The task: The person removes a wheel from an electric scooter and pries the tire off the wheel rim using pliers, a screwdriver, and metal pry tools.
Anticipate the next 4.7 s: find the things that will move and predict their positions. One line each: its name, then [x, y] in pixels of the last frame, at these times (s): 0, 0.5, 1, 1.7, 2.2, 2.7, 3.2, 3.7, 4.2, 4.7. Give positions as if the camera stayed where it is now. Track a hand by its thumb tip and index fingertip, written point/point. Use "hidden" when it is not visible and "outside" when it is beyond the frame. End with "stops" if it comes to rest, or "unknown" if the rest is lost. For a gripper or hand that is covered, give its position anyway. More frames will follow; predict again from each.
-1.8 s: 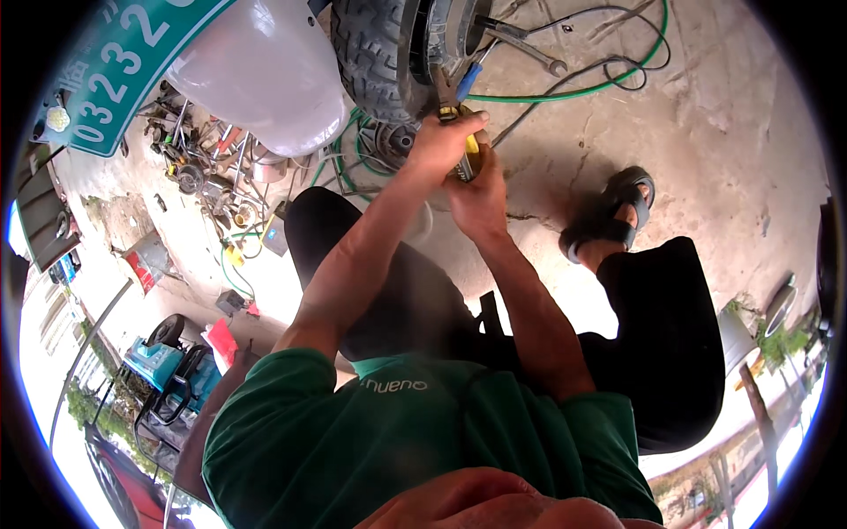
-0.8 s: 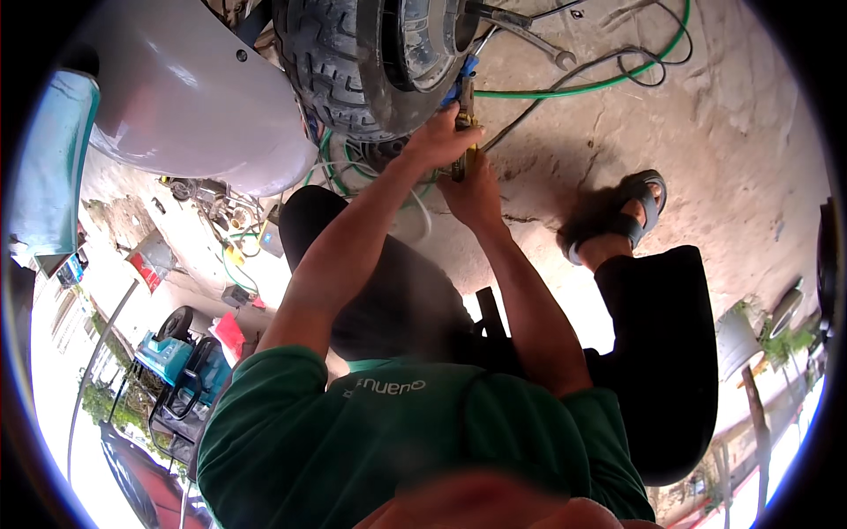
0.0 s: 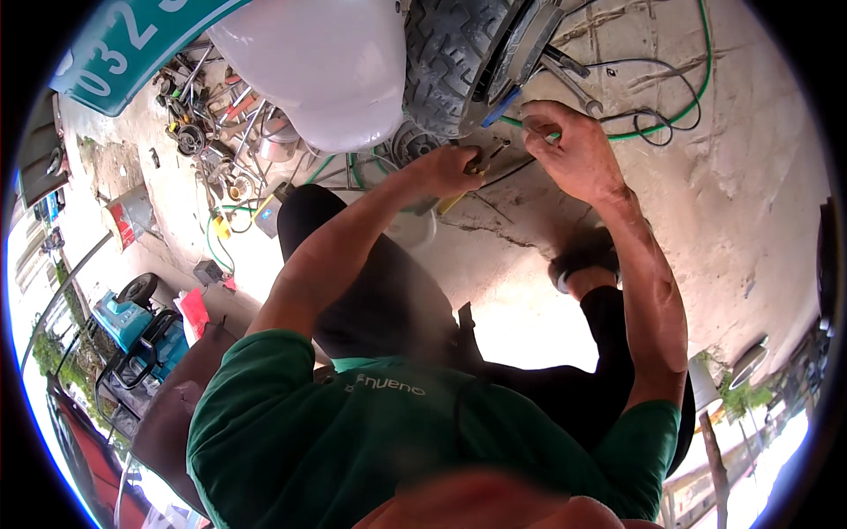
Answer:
yellow-handled pliers: [474, 172] [355, 169] [353, 153] stops
scooter wheel with black tire: [470, 60] [486, 47] [502, 53] [478, 47] [475, 27] [498, 8] [493, 5] [504, 25] [507, 8] [501, 27]
left hand: [481, 181]/[470, 166] [366, 129]/[364, 111] [490, 160]/[428, 84] [475, 110]/[423, 75] [457, 101]/[437, 80] [508, 98]/[445, 64] [491, 87]/[443, 79] [490, 84]/[435, 78] [502, 79]/[452, 75] [498, 80]/[448, 76]
right hand: [526, 136]/[532, 117] [517, 6]/outside outside [540, 22]/outside outside outside outside outside [527, 73]/[533, 60] [550, 105]/[542, 89]

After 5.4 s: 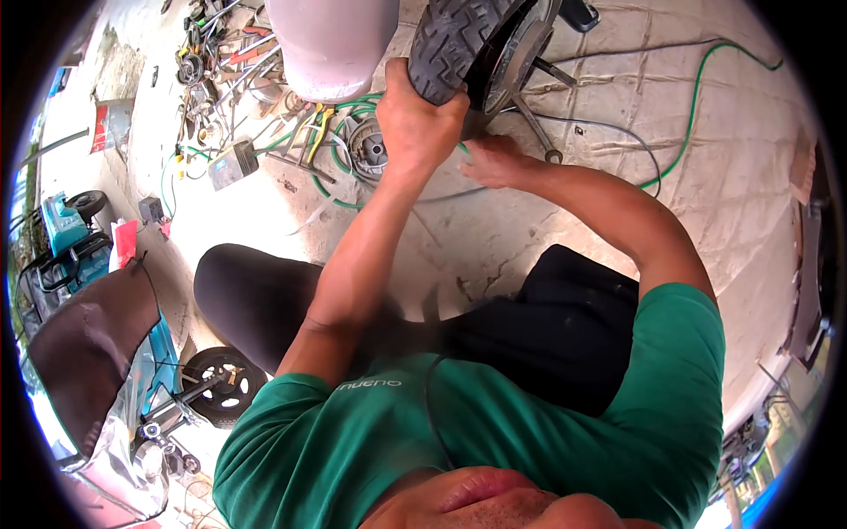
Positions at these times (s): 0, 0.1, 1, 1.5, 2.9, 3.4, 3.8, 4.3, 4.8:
scooter wheel with black tire: [479, 53] [478, 53] [488, 40] [486, 30] [478, 50] [485, 50] [483, 48] [469, 47] [485, 46]
blue-handled screwdriver: hidden hidden [485, 142] [487, 194] [548, 153] [570, 120] [555, 101] [532, 30] [563, 122]
right hand: [466, 166]/[460, 135] [466, 167]/[461, 136] [480, 183]/[456, 160] [491, 190]/[486, 181] [536, 159]/[530, 143] [562, 132]/[558, 115] [527, 99]/[528, 84] [537, 4]/[523, 14] [555, 126]/[546, 126]

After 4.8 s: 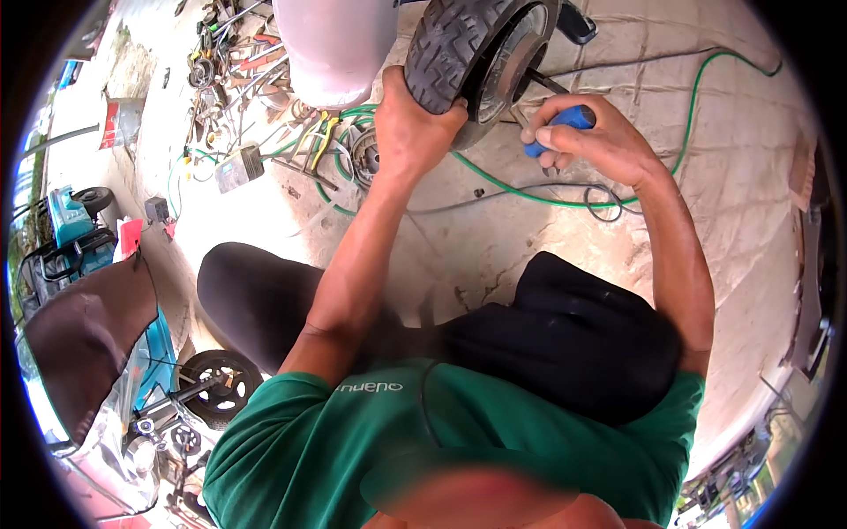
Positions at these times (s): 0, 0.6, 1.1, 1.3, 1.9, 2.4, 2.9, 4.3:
scooter wheel with black tire: [479, 60] [469, 40] [474, 67] [459, 71] [462, 65] [476, 39] [495, 57] [490, 58]
blue-handled screwdriver: [556, 132] [458, 185] stops
shiny flat tire lever: hidden hidden hidden hidden [242, 38] [310, 167] [625, 76] [625, 54]
left hand: [460, 101]/[410, 79] [466, 114]/[421, 82] [332, 110]/[326, 105] [304, 54]/[301, 42] [249, 34]/[245, 33] [307, 165]/[308, 150] [517, 19]/outside [494, 14]/outside
right hand: [545, 134]/[538, 135] [531, 44]/[513, 12] outside outside outside [453, 163]/[434, 122] [644, 119]/[643, 123] [619, 56]/[614, 52]

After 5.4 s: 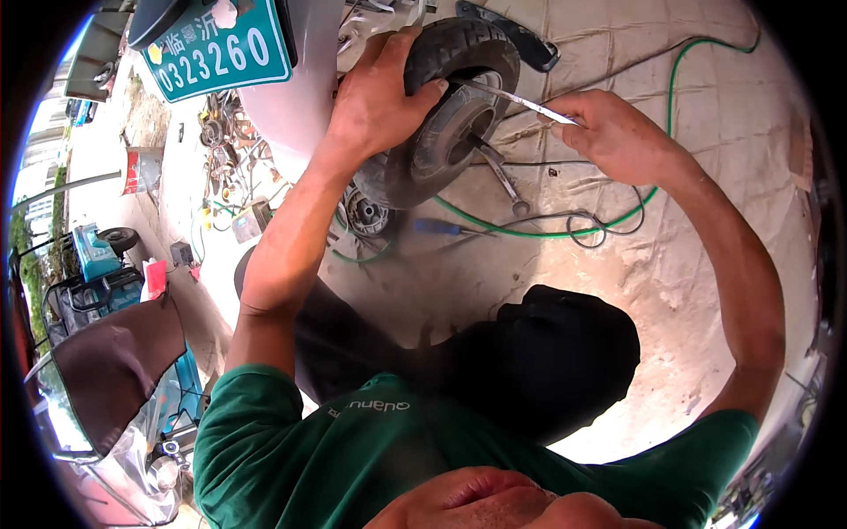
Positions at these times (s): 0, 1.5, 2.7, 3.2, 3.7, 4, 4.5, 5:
scooter wheel with black tire: [439, 116] [462, 105] [465, 107] [446, 117] [432, 115] stops
shiny flat tire lever: [545, 111] [543, 127] [546, 135] [513, 147] [531, 148] [545, 141] [552, 153] [532, 149]
left hand: [437, 83]/[415, 28] [452, 91]/[432, 47] [444, 92]/[434, 50] [439, 110]/[438, 64] [309, 167]/[316, 168] [359, 86]/[351, 79] [362, 84]/[349, 75] [313, 144]/[310, 144]
right hand: [557, 130]/[556, 131] [566, 166]/[553, 127] [559, 172]/[557, 142] [531, 180]/[533, 159] [540, 174]/[536, 159] [552, 172]/[546, 168] [552, 175]/[546, 176] [535, 172]/[529, 181]

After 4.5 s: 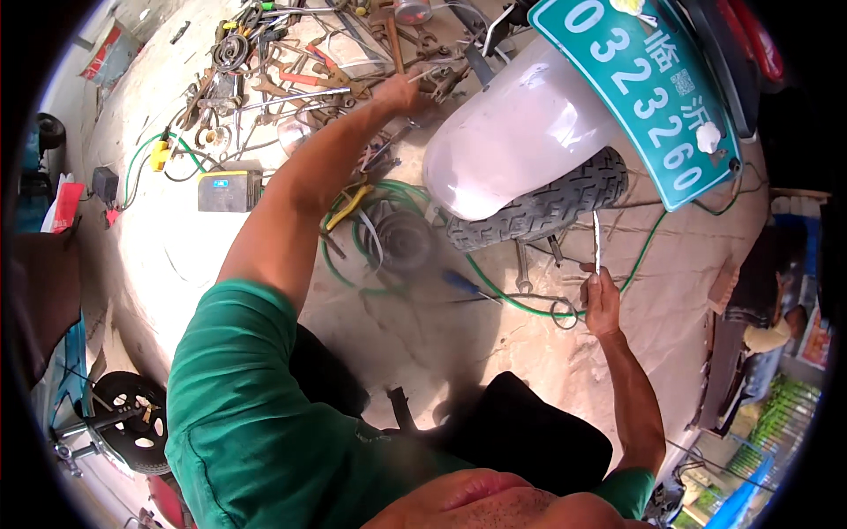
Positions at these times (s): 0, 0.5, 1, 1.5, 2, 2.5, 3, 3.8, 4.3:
shiny flat tire lever: [597, 257] [591, 251] [585, 250] [583, 255] [568, 261] [593, 265] [577, 263] [532, 243] [570, 249]
dark metal pry tool: hidden hidden hidden [415, 77] [308, 236] [495, 330] [520, 262] [558, 243] [545, 242]
left hand: [432, 99]/[417, 80] [366, 136]/[353, 131] [422, 97]/[417, 79] [410, 105]/[386, 87] [310, 277]/[320, 246] [491, 363]/[512, 296] [527, 280]/[531, 232] [566, 266]/[557, 267] [553, 262]/[543, 269]
right hand: [594, 274]/[582, 270] [588, 269]/[575, 272] [584, 273]/[572, 276] [575, 275]/[564, 277] [565, 276]/[552, 279] [583, 278]/[573, 265] [573, 284]/[563, 263] [529, 267]/[535, 250] [574, 281]/[572, 252]

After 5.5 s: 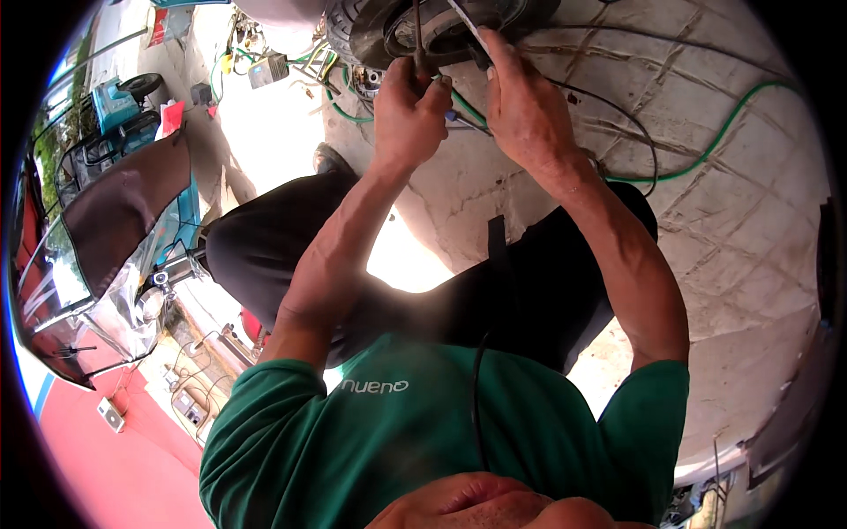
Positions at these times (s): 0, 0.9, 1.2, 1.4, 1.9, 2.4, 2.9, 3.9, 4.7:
scooter wheel with black tire: [437, 24] [437, 24] outside outside outside outside [426, 2] [378, 58] [383, 37]
shiny flat tire lever: [476, 33] [470, 45] [486, 52] [483, 57] [479, 61] [477, 67] [478, 53] hidden [486, 66]
dark metal pry tool: [420, 53] [417, 58] [434, 59] [441, 63] [450, 65] [435, 70] [439, 53] [346, 89] [396, 60]
left hand: [445, 78]/[431, 83] [448, 77]/[430, 77] [464, 78]/[446, 77] [466, 83]/[448, 80] [479, 82]/[466, 73] [455, 92]/[439, 86] [459, 74]/[439, 66] [377, 63]/[377, 62] [421, 77]/[413, 87]
right hand: [496, 75]/[489, 30] [493, 73]/[480, 38] [501, 75]/[485, 39] [493, 85]/[482, 41] [482, 86]/[498, 60] [478, 92]/[483, 86] [486, 79]/[494, 81] [529, 73]/[537, 68] [486, 83]/[496, 67]

